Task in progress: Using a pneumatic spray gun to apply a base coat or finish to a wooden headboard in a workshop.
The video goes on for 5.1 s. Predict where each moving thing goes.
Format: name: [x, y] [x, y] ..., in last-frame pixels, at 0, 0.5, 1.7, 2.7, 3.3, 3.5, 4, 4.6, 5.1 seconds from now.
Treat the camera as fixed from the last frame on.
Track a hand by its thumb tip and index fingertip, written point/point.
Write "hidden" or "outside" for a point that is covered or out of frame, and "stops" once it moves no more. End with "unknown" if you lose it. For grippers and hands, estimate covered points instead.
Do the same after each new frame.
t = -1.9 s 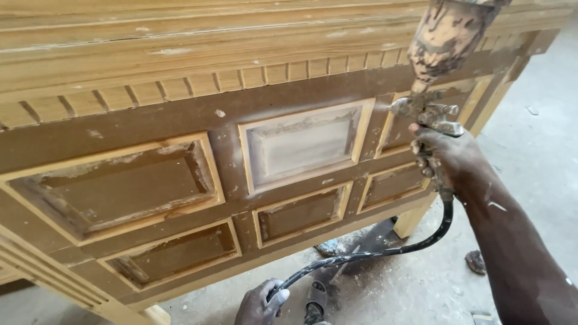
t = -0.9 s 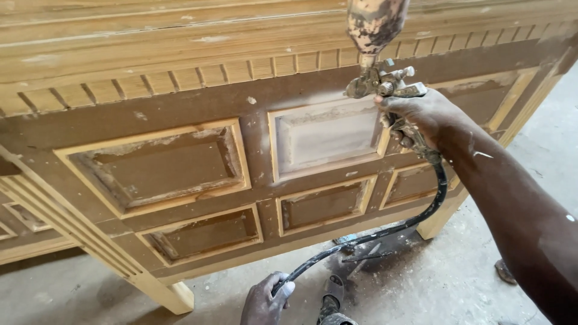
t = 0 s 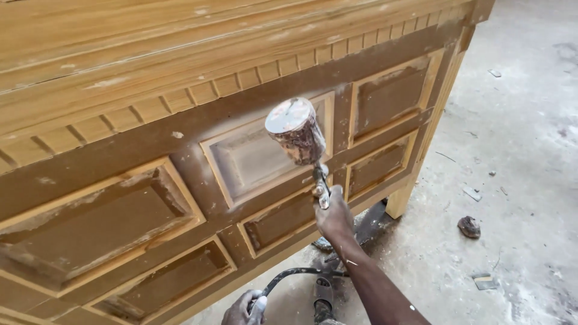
paint-stained spray gun with cup: [313, 162] [310, 141] [359, 153] [361, 149] [342, 168] [323, 182] [357, 176] [324, 200] [352, 170]
black air hose: [303, 270] [305, 242] [304, 248] [305, 243] [305, 254] [302, 258] [281, 271] [265, 291] [283, 256]
left hand: [263, 297]/[263, 295] [271, 283]/[271, 282] [251, 285]/[253, 283] [253, 282]/[253, 281] [249, 284]/[251, 285] [247, 285]/[250, 284] [227, 305]/[228, 300] outside/[206, 318] [224, 287]/[225, 286]
right hand: [316, 203]/[322, 196] [317, 174]/[328, 169] [346, 185]/[362, 181] [346, 173]/[344, 184] [334, 196]/[331, 199] [322, 213]/[321, 222] [344, 204]/[343, 204] [311, 231]/[308, 226] [338, 198]/[338, 200]

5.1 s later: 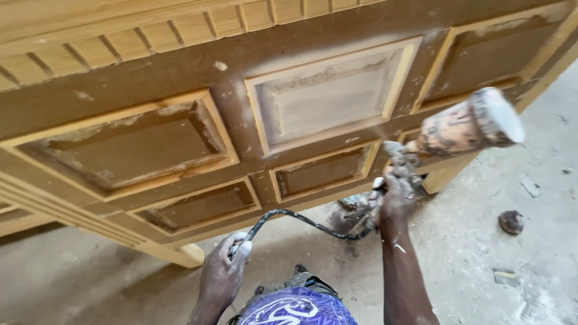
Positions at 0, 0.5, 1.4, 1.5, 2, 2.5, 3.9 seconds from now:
paint-stained spray gun with cup: [415, 146] [315, 187] [192, 210] [198, 205] [120, 223] [189, 216] [160, 241]
black air hose: [312, 223] [263, 256] [120, 299] [126, 296] [103, 294] [126, 290] [112, 294]
left hand: [249, 242]/[248, 239] [216, 266]/[216, 259] [63, 303]/[81, 289] [67, 306]/[82, 294] [68, 293]/[82, 281] [74, 300]/[90, 288] [68, 306]/[82, 296]
right hand: [386, 174]/[386, 175] [301, 219]/[297, 227] [178, 233]/[177, 247] [188, 230]/[182, 248] [109, 267]/[112, 274] [175, 247]/[165, 263] [145, 265]/[137, 282]

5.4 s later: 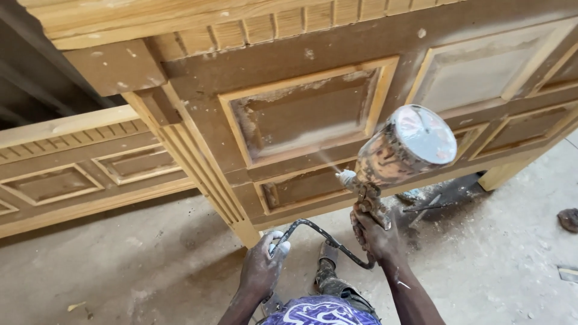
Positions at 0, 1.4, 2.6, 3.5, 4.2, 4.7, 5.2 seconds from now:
paint-stained spray gun with cup: [368, 183] [375, 183] [378, 185] [360, 185] [382, 163] [392, 157] [377, 151]
black air hose: [330, 237] [338, 232] [336, 228] [326, 221] [326, 219] [334, 214] [329, 214]
left hand: [286, 245]/[281, 233] [293, 243]/[284, 228] [289, 243]/[279, 226] [288, 238]/[284, 233] [286, 237]/[280, 232] [293, 234]/[289, 230] [287, 236]/[281, 230]
right hand: [356, 210]/[359, 217] [365, 214]/[362, 227] [365, 212]/[362, 220] [349, 211]/[346, 214] [365, 190]/[360, 201] [377, 186]/[371, 189] [363, 183]/[359, 190]

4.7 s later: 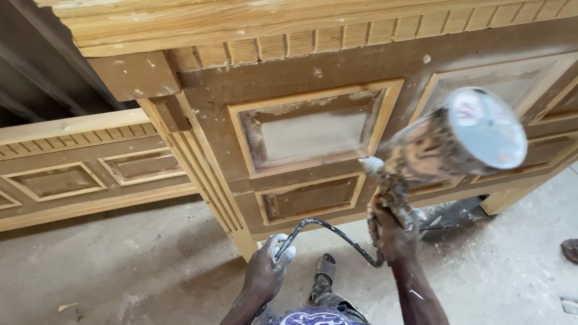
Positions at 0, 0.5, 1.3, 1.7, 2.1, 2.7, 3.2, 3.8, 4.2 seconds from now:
paint-stained spray gun with cup: [394, 176] [379, 170] [393, 150] [425, 147] [385, 147] [325, 147] [303, 174] [293, 186] [298, 164]
black air hose: [334, 229] [329, 229] [330, 233] [342, 231] [327, 226] [296, 226] [276, 245] [263, 259] [263, 238]
left hand: [293, 247]/[289, 242] [286, 248]/[280, 241] [283, 254]/[279, 248] [290, 251]/[285, 245] [281, 255]/[277, 250] [263, 261]/[257, 254] [246, 273]/[241, 266] [233, 284]/[230, 274] [234, 274]/[227, 265]
right hand: [378, 204]/[372, 206] [365, 200]/[360, 207] [376, 184]/[371, 193] [403, 179]/[397, 183] [364, 173]/[365, 191] [313, 176]/[319, 195] [293, 207]/[294, 212] [284, 219]/[285, 236] [284, 192]/[285, 206]

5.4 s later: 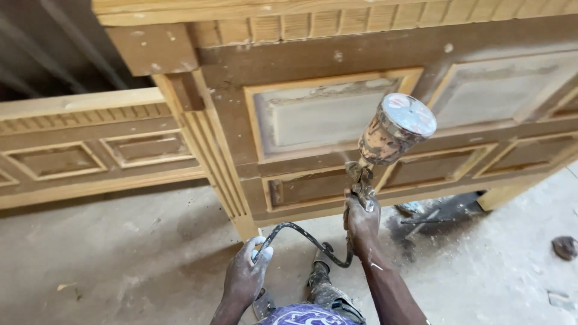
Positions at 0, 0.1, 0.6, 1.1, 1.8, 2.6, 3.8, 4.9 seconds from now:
paint-stained spray gun with cup: [366, 164] [377, 161] [370, 141] [371, 145] [447, 159] [370, 137] [424, 151] [441, 123]
black air hose: [309, 237] [316, 231] [328, 205] [328, 215] [318, 197] [319, 207] [346, 225] [348, 218]
left hand: [269, 248]/[266, 242] [277, 248]/[274, 242] [308, 241]/[298, 225] [304, 246]/[295, 233] [269, 238]/[255, 220] [283, 246]/[271, 230] [305, 243]/[290, 226] [297, 247]/[283, 229]
right hand: [347, 198]/[347, 195] [359, 192]/[363, 189] [370, 179]/[376, 174] [364, 188]/[373, 181] [413, 171]/[405, 171] [356, 166]/[354, 175] [406, 173]/[400, 183] [414, 155]/[410, 166]

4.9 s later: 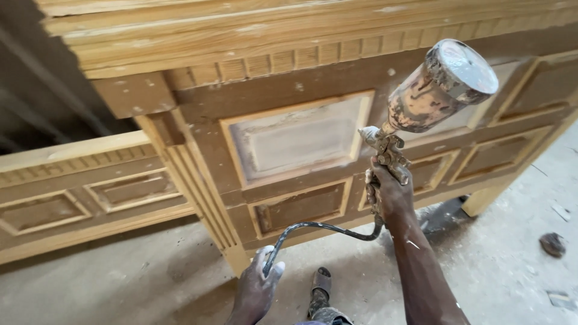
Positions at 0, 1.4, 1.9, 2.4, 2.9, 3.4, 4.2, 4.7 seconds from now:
paint-stained spray gun with cup: [389, 131] [316, 188] [399, 163] [417, 114] [309, 111] [282, 69] [442, 56] [366, 126]
black air hose: [325, 226] [269, 278] [325, 244] [351, 220] [314, 228] [320, 219] [380, 227] [317, 225]
left hand: [281, 261]/[269, 247] [232, 297]/[227, 285] [271, 251]/[268, 250] [284, 245]/[282, 240] [256, 269]/[257, 265] [250, 264]/[254, 260] [287, 254]/[290, 248] [266, 258]/[263, 256]
right hand: [373, 161]/[371, 171] [303, 218]/[303, 231] [381, 187]/[375, 196] [406, 152]/[404, 155] [314, 155]/[318, 157] [297, 110]/[308, 116] [467, 120]/[437, 102] [361, 165]/[357, 167]

